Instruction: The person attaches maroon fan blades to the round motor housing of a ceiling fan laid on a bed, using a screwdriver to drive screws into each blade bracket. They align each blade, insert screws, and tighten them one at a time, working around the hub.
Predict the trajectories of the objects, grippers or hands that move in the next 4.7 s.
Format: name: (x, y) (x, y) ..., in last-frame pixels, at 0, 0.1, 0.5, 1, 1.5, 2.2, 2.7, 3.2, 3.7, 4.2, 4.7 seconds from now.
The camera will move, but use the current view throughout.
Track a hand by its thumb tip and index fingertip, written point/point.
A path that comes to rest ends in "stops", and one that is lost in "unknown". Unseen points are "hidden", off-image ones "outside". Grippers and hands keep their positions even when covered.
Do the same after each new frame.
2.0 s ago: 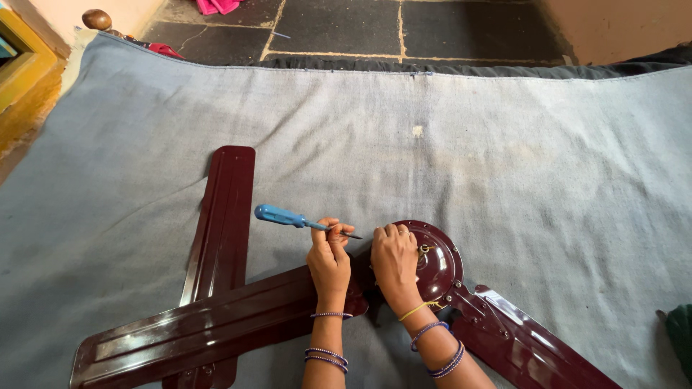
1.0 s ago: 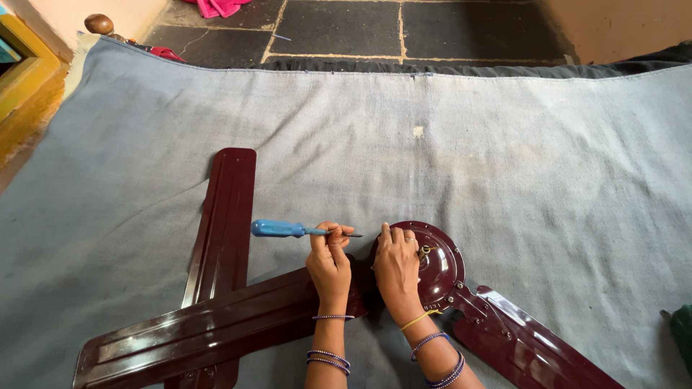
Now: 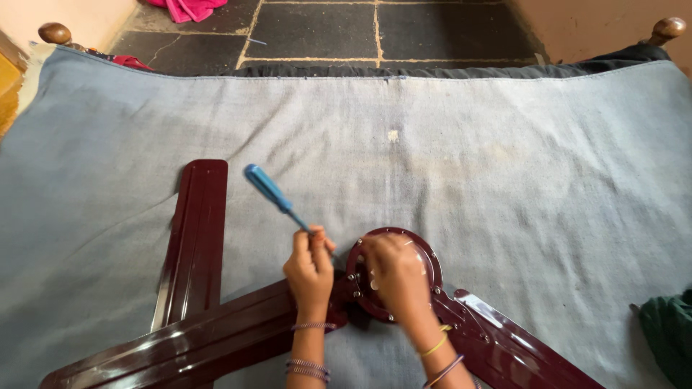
blue-handled screwdriver: (290, 212) (267, 218) (222, 228) (224, 227) (256, 224) (349, 201) (337, 205) (340, 207) (348, 204) (355, 203) (363, 204)
left hand: (320, 231)/(323, 228) (300, 237)/(304, 235) (257, 238)/(263, 237) (260, 238)/(265, 236) (292, 235)/(292, 229) (361, 217)/(360, 211) (353, 221)/(352, 215) (357, 222)/(353, 220) (347, 226)/(360, 202) (357, 223)/(367, 203) (369, 216)/(365, 213)
right hand: (367, 249)/(366, 243) (345, 261)/(343, 251) (358, 248)/(362, 234) (361, 244)/(365, 245) (356, 245)/(363, 228) (423, 217)/(423, 210) (420, 222)/(421, 215) (420, 222)/(421, 215) (408, 224)/(407, 212) (349, 186)/(342, 163) (360, 181)/(358, 155)

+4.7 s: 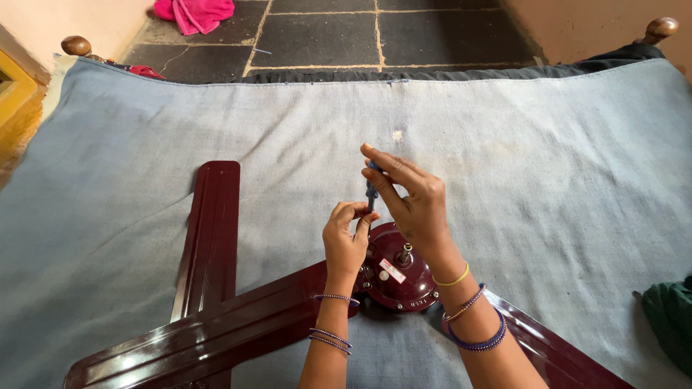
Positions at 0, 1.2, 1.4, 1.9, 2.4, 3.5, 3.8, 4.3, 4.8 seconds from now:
right hand: (368, 173)/(366, 149) (376, 167)/(358, 147) (373, 154)/(367, 140) (375, 158)/(374, 142) (375, 156)/(371, 134) (377, 160)/(382, 149) (376, 158)/(387, 153) (367, 172)/(378, 159) (366, 168)/(380, 158)

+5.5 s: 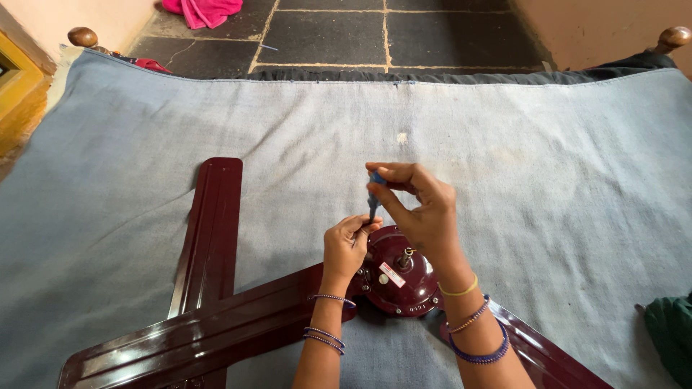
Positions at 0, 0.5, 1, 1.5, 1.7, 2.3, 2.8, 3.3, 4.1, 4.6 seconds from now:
blue-handled screwdriver: (373, 203) (379, 204) (379, 208) (378, 208) (390, 207) (373, 208) (359, 185) (378, 210) (410, 196) (351, 192)
left hand: (372, 221)/(379, 217) (380, 225)/(378, 222) (383, 227)/(375, 214) (372, 222)/(375, 218) (384, 224)/(385, 221) (373, 223)/(375, 219) (371, 233)/(371, 229) (373, 227)/(382, 224) (384, 227)/(382, 221) (357, 216)/(365, 208)
right hand: (372, 185)/(383, 176) (380, 179)/(390, 177) (374, 180)/(392, 180) (379, 178)/(391, 182) (395, 176)/(409, 186) (344, 179)/(328, 187) (345, 150)/(342, 149) (356, 197)/(330, 192) (409, 153)/(396, 158) (346, 180)/(353, 162)

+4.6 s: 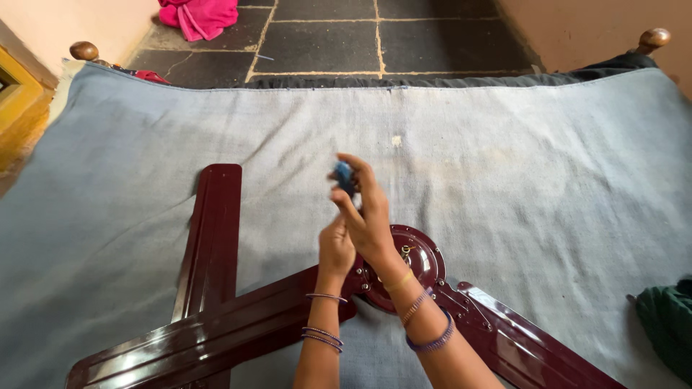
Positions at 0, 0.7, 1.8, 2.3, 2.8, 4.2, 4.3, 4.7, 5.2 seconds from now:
blue-handled screwdriver: (348, 194) (255, 199) (311, 216) (387, 372) (394, 366) stops
maroon fan blade: (210, 268) (210, 268) (210, 268) (210, 268) (211, 268) (209, 118) (254, 118) (339, 124) (378, 160)
left hand: (355, 218)/(362, 210) (278, 210)/(289, 214) (313, 223)/(320, 230) (363, 381)/(350, 384) (228, 275)/(184, 273) (201, 143)/(191, 136) (240, 121)/(232, 113) (327, 102)/(324, 109) (373, 140)/(364, 138)
right hand: (342, 181)/(348, 164) (369, 241)/(367, 239) (645, 306)/(660, 298) (552, 270)/(556, 278) (396, 345)/(395, 335) (399, 334)/(401, 328) (401, 333)/(403, 326) (427, 307)/(429, 303) (419, 323)/(422, 322)

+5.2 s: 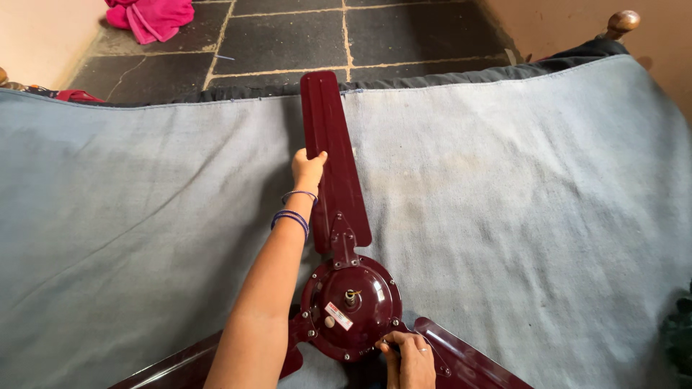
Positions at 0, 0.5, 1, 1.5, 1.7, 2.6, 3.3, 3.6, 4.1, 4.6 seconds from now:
maroon fan blade: (334, 168) (346, 174) (344, 170) (352, 166) (353, 169) (357, 172) stops
small metal screw: hidden hidden (389, 324) (372, 244) (369, 254) (368, 262) stops
left hand: (328, 145)/(320, 143) (347, 198)/(317, 191) (345, 224)/(326, 205) (346, 223)/(331, 202) (345, 227)/(329, 207) (349, 235)/(333, 214) stops
right hand: (385, 343)/(389, 341) (385, 344)/(389, 338) (395, 329)/(396, 323) (375, 249)/(379, 241) (373, 257)/(376, 250) (373, 262)/(376, 257) (366, 264)/(370, 263) (370, 261)/(373, 256) (368, 264)/(371, 259) (366, 263)/(371, 262)

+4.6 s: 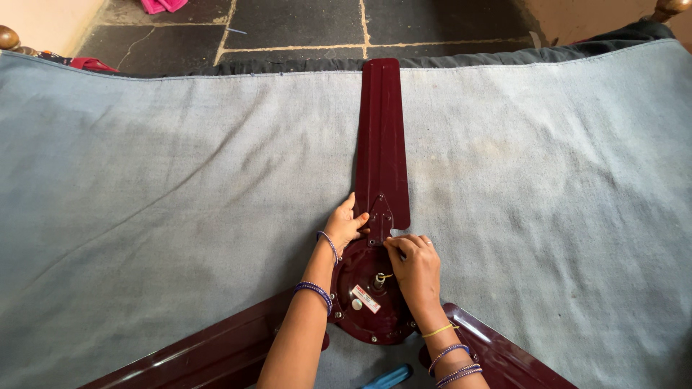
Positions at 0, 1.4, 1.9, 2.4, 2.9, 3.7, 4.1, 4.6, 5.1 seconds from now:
blue-handled screwdriver: (372, 386) (372, 386) (372, 375) (280, 354) (374, 216) (387, 218) (394, 220) (396, 221) (406, 216)
left hand: (367, 215)/(351, 194) (361, 209)/(341, 193) (379, 387)/(371, 354) (282, 283)/(279, 270) (366, 197)/(361, 190) (374, 205)/(368, 197) (374, 210)/(373, 202) (374, 210)/(376, 201) (386, 199)/(399, 182)
right hand: (388, 243)/(392, 243) (377, 235)/(398, 232) (380, 228)/(395, 229) (381, 230)/(396, 227) (419, 220)/(401, 228) (411, 225)/(397, 231) (409, 226)/(397, 230) (409, 226)/(397, 231) (423, 216)/(416, 203)

